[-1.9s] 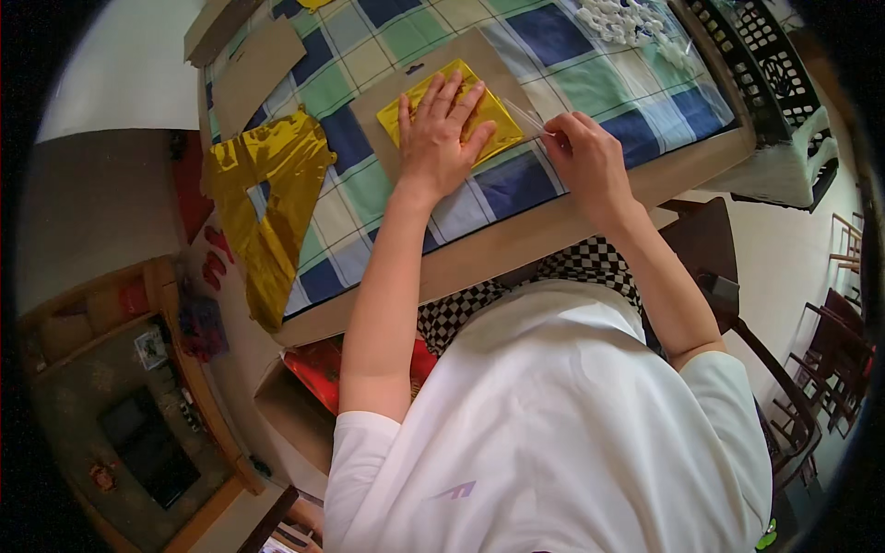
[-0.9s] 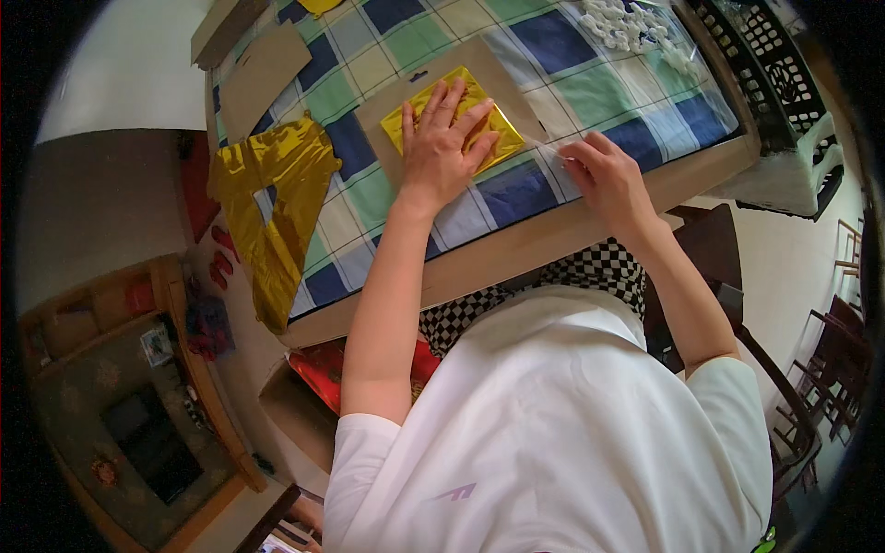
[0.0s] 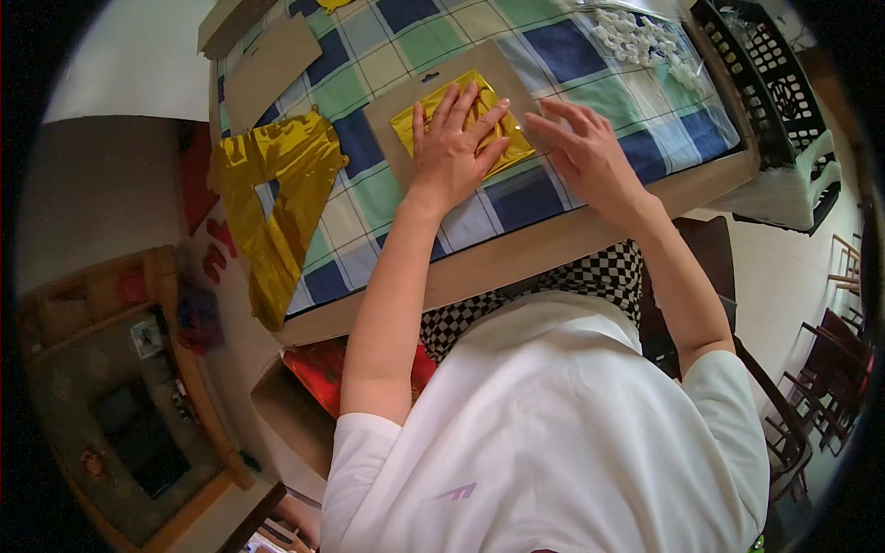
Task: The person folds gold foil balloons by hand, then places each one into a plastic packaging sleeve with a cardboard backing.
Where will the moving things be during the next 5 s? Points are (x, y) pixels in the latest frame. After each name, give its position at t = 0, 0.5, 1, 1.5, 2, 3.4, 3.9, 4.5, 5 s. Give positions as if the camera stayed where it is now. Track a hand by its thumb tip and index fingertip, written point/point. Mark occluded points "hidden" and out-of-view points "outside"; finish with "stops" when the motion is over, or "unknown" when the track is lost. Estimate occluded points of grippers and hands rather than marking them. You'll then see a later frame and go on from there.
right hand: (552, 152)/(533, 122) (553, 141)/(537, 117) (557, 131)/(528, 109) (570, 172)/(545, 147) (562, 165)/(542, 142) (564, 168)/(558, 148) (553, 141)/(567, 139) (558, 147)/(560, 141) (563, 152)/(558, 143)

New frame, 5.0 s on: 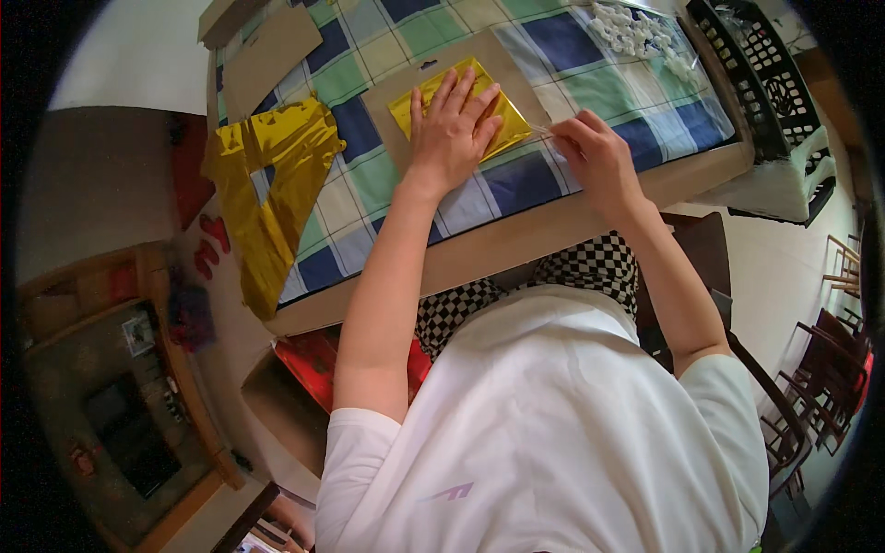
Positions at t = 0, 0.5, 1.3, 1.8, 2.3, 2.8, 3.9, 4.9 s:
right hand: (560, 139)/(555, 130) (552, 130)/(550, 122) (543, 132)/(547, 130) (562, 139)/(568, 135) (551, 140)/(544, 123) (578, 149)/(572, 133) (521, 96)/(543, 90) (567, 142)/(568, 133)

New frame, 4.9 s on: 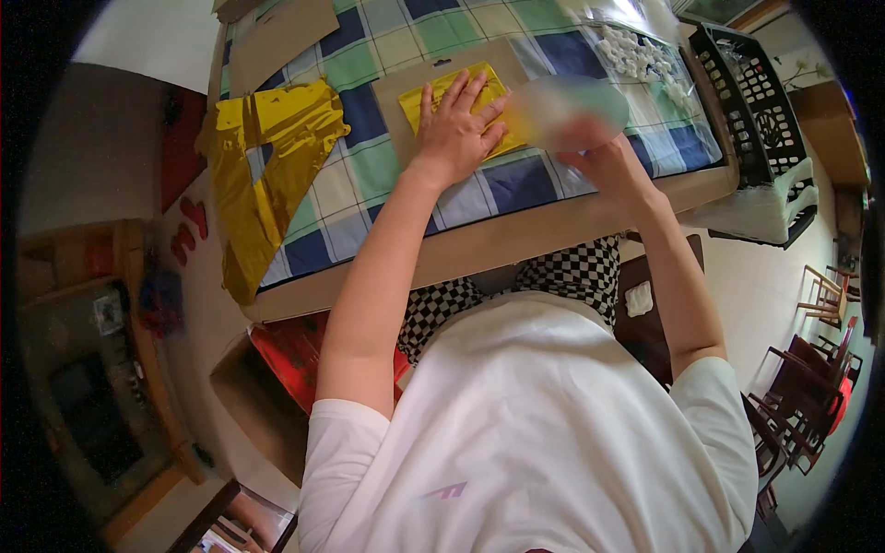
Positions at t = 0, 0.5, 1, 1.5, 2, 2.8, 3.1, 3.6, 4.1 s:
right hand: (563, 153)/(565, 145) (578, 254)/(577, 248) (570, 261)/(577, 260) (564, 152)/(567, 150) (573, 187)/(571, 172) (537, 142)/(534, 137) (529, 137)/(530, 128) (524, 131)/(528, 122) (535, 115)/(534, 103)

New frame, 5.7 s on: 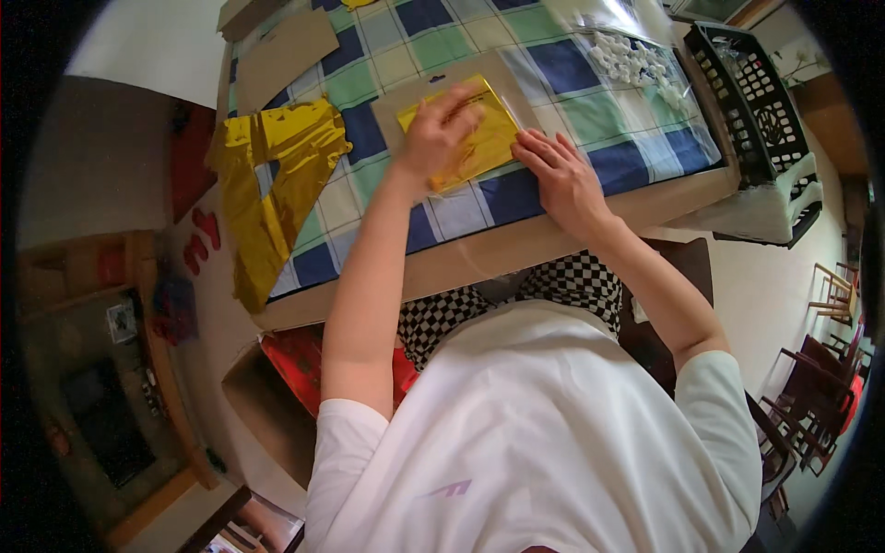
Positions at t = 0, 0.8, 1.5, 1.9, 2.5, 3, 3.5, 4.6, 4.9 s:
clear sleeve with cardboard backing and folded gold balloon: (460, 127) (460, 127) (460, 127) (460, 127) (460, 127) (460, 127) (460, 127) (464, 149) (440, 151)
left hand: (478, 124)/(484, 94) (186, 282)/(178, 272) (419, 185)/(407, 183) (427, 188)/(412, 192) (454, 196)/(451, 176) (514, 215)/(495, 164) (513, 209)/(492, 159) (454, 230)/(435, 191) (392, 114)/(361, 66)
right hand: (545, 173)/(516, 146) (545, 168)/(506, 149) (558, 171)/(519, 146) (559, 174)/(520, 150) (556, 175)/(518, 150) (546, 181)/(504, 152) (551, 177)/(515, 143) (543, 148)/(545, 137) (542, 154)/(544, 145)

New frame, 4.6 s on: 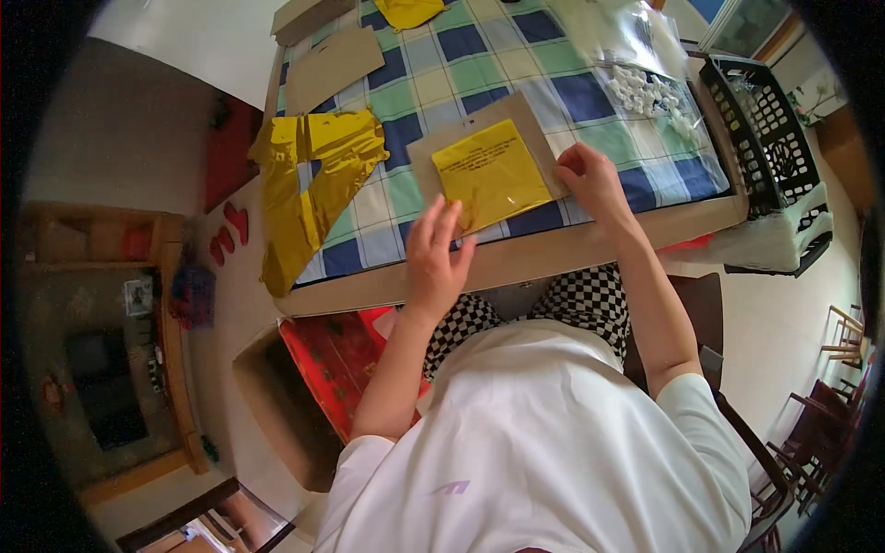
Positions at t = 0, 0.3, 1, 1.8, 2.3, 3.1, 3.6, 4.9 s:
clear sleeve with cardboard backing and folded gold balloon: (487, 169) (464, 168) (443, 176) (283, 404) (303, 401) (313, 382) (320, 377) hidden
left hand: (472, 240)/(457, 203) (424, 129)/(401, 85) (403, 169)/(398, 159) (260, 421)/(262, 411) (301, 411)/(304, 402) (321, 380)/(323, 381) (321, 372)/(323, 374) (302, 360)/(282, 362)
right hand: (559, 172)/(561, 162) (554, 176)/(557, 168) (547, 162)/(536, 152) (594, 151)/(587, 143) (598, 151)/(593, 144) (599, 152)/(593, 147) (594, 153)/(589, 147) (590, 160)/(584, 152)

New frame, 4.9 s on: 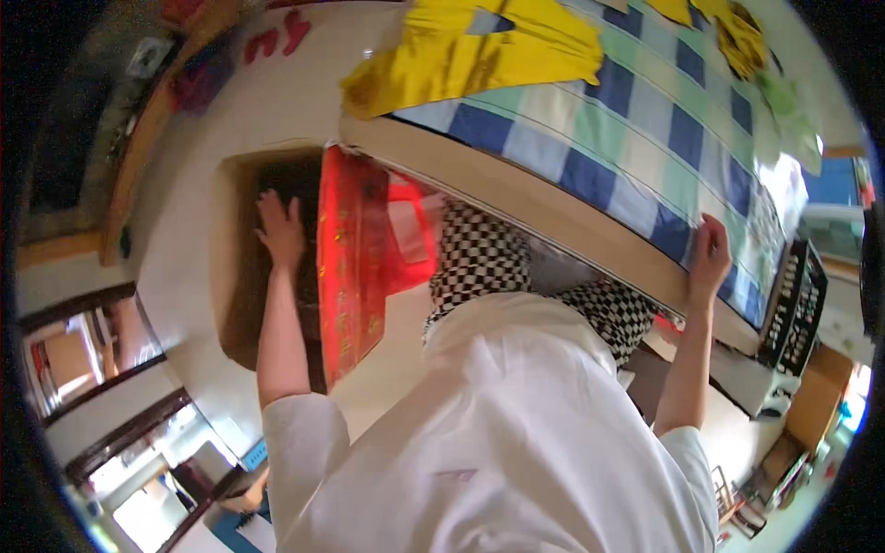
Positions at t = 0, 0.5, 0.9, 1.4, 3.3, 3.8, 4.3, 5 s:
gold foil letter A balloon: (487, 46) (487, 46) (487, 46) (484, 26) outside (660, 97) (642, 113) (692, 151)
left hand: (299, 201)/(272, 191) (401, 93)/(401, 80) (562, 84)/(569, 60) (543, 50)/(537, 58) unknown
right hand: (707, 227)/(705, 218) (700, 222)/(700, 214) (694, 225)/(694, 216) (580, 89)/(576, 59) (610, 101)/(595, 65) (735, 146)/(710, 131) (686, 165)/(707, 136) (728, 148)/(754, 136)

